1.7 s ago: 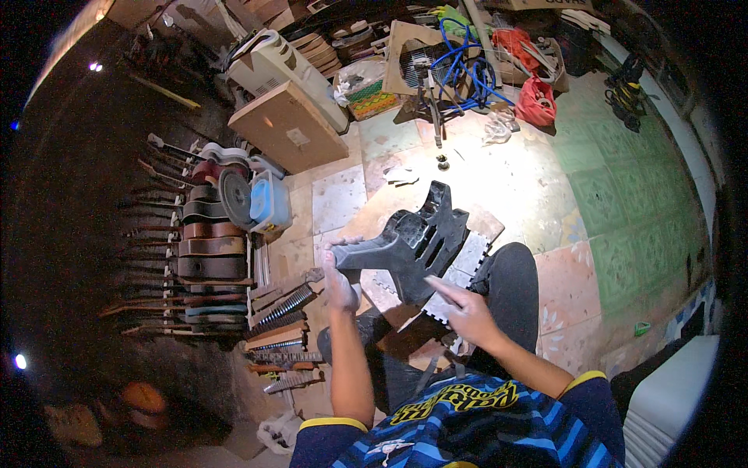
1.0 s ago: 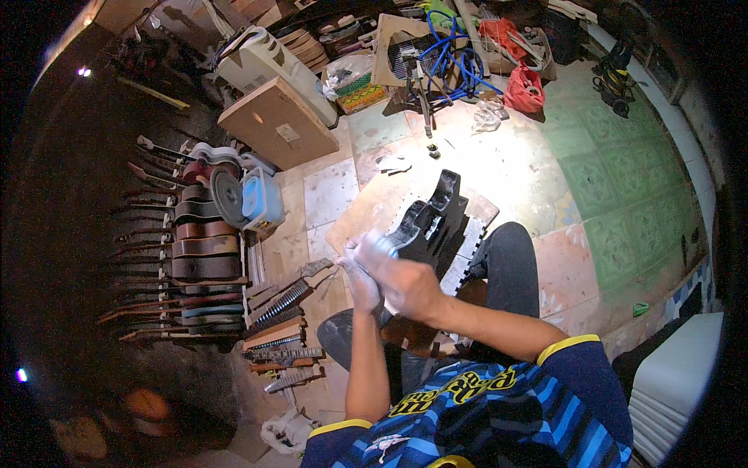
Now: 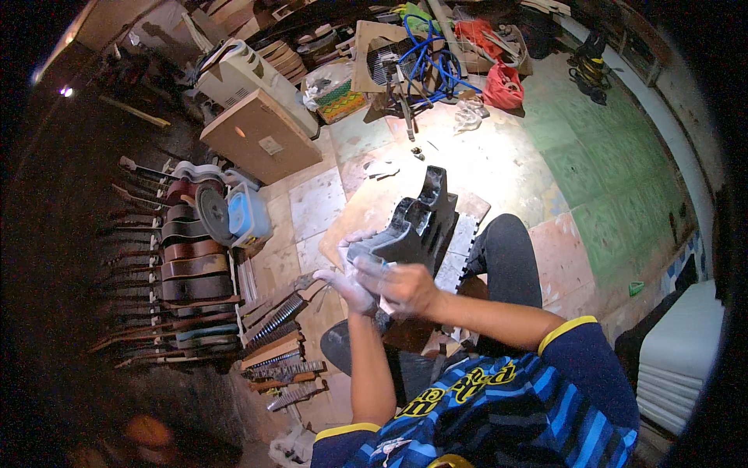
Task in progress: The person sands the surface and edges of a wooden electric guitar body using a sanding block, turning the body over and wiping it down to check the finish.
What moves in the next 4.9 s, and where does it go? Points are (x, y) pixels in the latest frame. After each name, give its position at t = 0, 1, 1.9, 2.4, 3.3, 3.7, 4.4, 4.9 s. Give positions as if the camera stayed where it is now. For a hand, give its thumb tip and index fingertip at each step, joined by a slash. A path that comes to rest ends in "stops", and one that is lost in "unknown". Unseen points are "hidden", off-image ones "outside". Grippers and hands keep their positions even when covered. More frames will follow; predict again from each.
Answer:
black electric guitar body: (406, 230) (435, 231) (443, 229) (436, 246) (437, 243) (431, 250) (442, 238) (444, 239)
folded sandpaper pad: (374, 274) (421, 275) (420, 264) (457, 269) (463, 249) (473, 277) (441, 280) (439, 282)
left hand: (310, 275)/(355, 235) (437, 265)/(421, 250) (458, 281)/(441, 257) (485, 283)/(463, 250) (473, 277)/(418, 238) (466, 279)/(414, 235) (456, 282)/(411, 237) (462, 285)/(411, 239)
right hand: (384, 289)/(364, 270) (449, 306)/(414, 281) (449, 294)/(413, 267) (499, 284)/(457, 276) (486, 269)/(458, 251) (494, 290)/(460, 272) (479, 298)/(434, 283) (477, 299)/(432, 285)

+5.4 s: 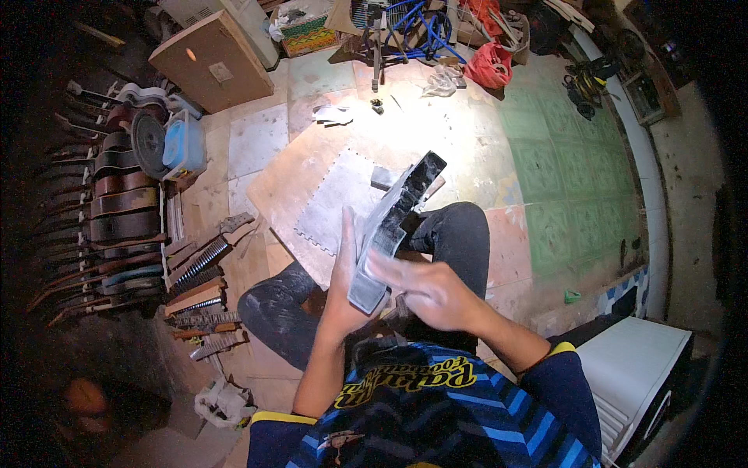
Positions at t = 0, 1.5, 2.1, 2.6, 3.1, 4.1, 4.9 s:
folded sandpaper pad: (379, 268) (372, 281) (387, 262) (394, 274) (398, 280) (399, 292) (403, 286)
left hand: (404, 285)/(340, 210) (389, 282)/(331, 214) (358, 271)/(332, 230) (352, 267)/(338, 236) (352, 270)/(337, 237) (356, 269)/(343, 235) (359, 271)/(346, 234)
right hand: (416, 292)/(371, 262) (402, 293)/(364, 270) (389, 274)/(381, 247) (394, 283)/(387, 263) (400, 291)/(389, 266) (397, 295)/(389, 272) (403, 292)/(389, 268)

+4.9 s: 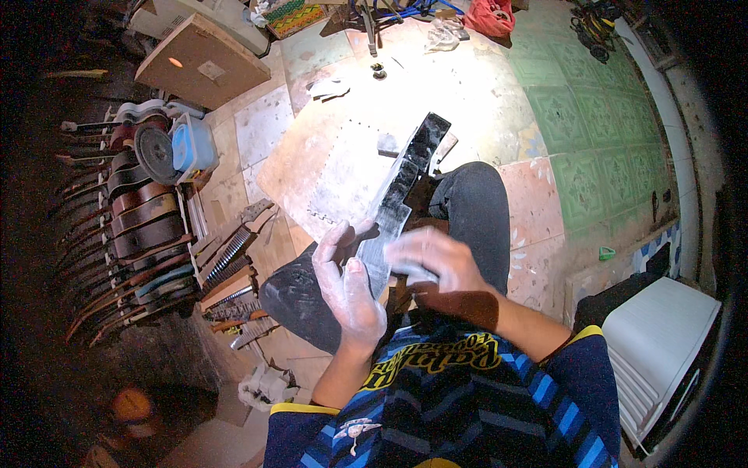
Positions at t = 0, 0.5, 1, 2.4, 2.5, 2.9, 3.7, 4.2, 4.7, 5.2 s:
black electric guitar body: (396, 197) (393, 198) (395, 198) (398, 196) (394, 196) (396, 192) (396, 189) (395, 191) (364, 189) (340, 191)
folded sandpaper pad: (409, 268) (405, 282) (397, 274) (388, 247) (376, 278) (393, 242) (395, 236) (399, 232) (395, 229) (406, 267)
left hand: (353, 261)/(337, 221) (356, 262)/(340, 221) (337, 269)/(329, 232) (323, 271)/(304, 224) (322, 273)/(306, 225) (327, 273)/(307, 223) (323, 268)/(307, 223) (314, 264)/(301, 219) (267, 256)/(306, 213) (258, 228)/(305, 202)
right hand: (410, 273)/(392, 250) (414, 281)/(393, 258) (397, 299)/(378, 270) (402, 273)/(373, 248) (399, 279)/(369, 253) (393, 264)/(368, 240) (405, 261)/(372, 240) (404, 249)/(379, 231) (412, 241)/(394, 221) (409, 264)/(402, 253)

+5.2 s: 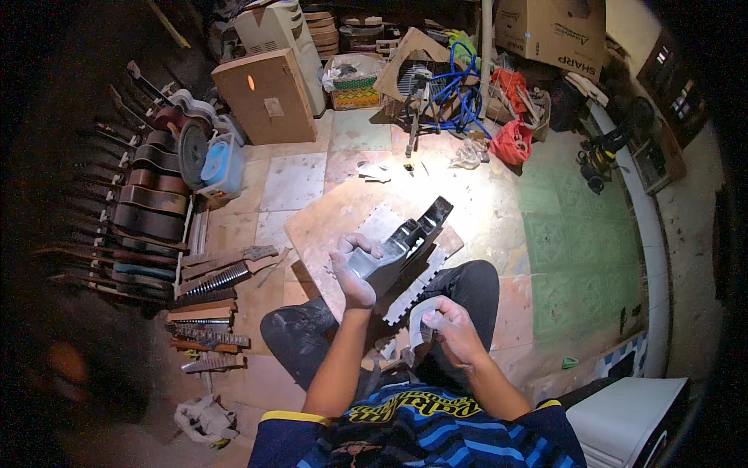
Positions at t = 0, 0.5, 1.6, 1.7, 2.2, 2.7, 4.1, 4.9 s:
black electric guitar body: (397, 246) (410, 254) (405, 251) (402, 251) (407, 251) (400, 255) (410, 254) (416, 255)
folded sandpaper pad: (421, 321) (428, 294) (415, 307) (407, 293) (417, 296) (414, 300) (416, 283) (418, 284)
left hand: (326, 250)/(364, 247) (350, 278)/(396, 261) (353, 280)/(396, 260) (348, 276)/(392, 256) (366, 279)/(403, 261) (365, 282)/(409, 264) (347, 279)/(391, 258) (355, 282)/(394, 261)
right hand: (425, 318)/(420, 310) (413, 287)/(421, 282) (401, 301)/(415, 296) (398, 293)/(412, 288) (403, 295)/(414, 287) (403, 296)/(416, 287) (404, 288)/(417, 285) (404, 286)/(417, 280)

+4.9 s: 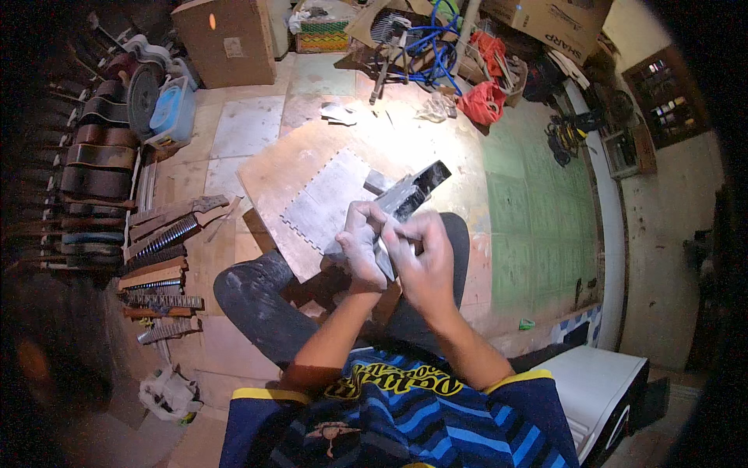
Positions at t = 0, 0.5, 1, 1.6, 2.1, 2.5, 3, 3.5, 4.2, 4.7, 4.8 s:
black electric guitar body: (400, 204) (401, 207) (408, 210) (382, 186) (384, 193) (404, 197) (396, 197) (398, 195) (399, 215) stops
folded sandpaper pad: (401, 236) (401, 260) (400, 271) (416, 264) (400, 255) (378, 234) (381, 235) (405, 212) (398, 263) (408, 263) (411, 260)
left hand: (330, 234)/(370, 210) (334, 242)/(378, 217) (337, 244)/(376, 214) (327, 191)/(313, 178) (312, 206)/(324, 198) (343, 227)/(350, 217) (344, 225)/(357, 212) (349, 226)/(355, 214) (364, 241)/(375, 226) (372, 242)/(380, 228) (373, 244)/(380, 229)
right hand: (384, 239)/(399, 233) (386, 252)/(405, 248) (387, 256)/(404, 252) (407, 258)/(413, 258) (394, 247)/(398, 244) (367, 241)/(380, 232) (373, 233)/(387, 228) (389, 215)/(401, 216) (385, 252)/(403, 254) (396, 251)/(415, 257) (396, 254)/(415, 260)

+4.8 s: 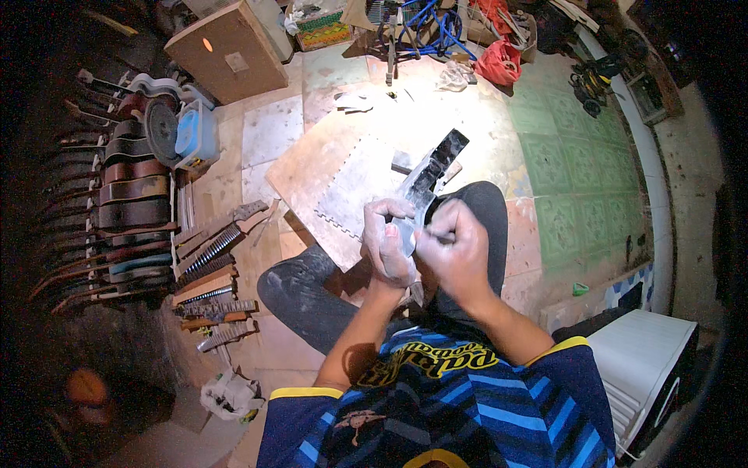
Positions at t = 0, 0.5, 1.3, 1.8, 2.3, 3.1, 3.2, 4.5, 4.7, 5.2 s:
black electric guitar body: (416, 194) (421, 192) (424, 192) (397, 176) (388, 177) (425, 172) (426, 170) (394, 167) stops
folded sandpaper pad: (432, 238) (435, 250) (432, 226) (457, 240) (447, 239) (401, 216) (401, 216) (414, 212) (404, 198) (409, 188)
left hand: (390, 228)/(399, 211) (398, 237)/(405, 220) (386, 231)/(393, 214) (330, 195)/(326, 180) (365, 189)/(354, 177) (366, 201)/(361, 215) (375, 204)/(367, 219) (399, 209)/(384, 230) (405, 225)/(392, 236) (415, 224)/(404, 237)
right hand: (416, 234)/(436, 238) (422, 244)/(441, 247) (419, 226)/(437, 231) (462, 221)/(452, 226) (456, 230)/(441, 226) (416, 241)/(395, 206) (417, 235)/(394, 199) (438, 237)/(404, 202) (434, 233)/(402, 199) (436, 223)/(412, 185)

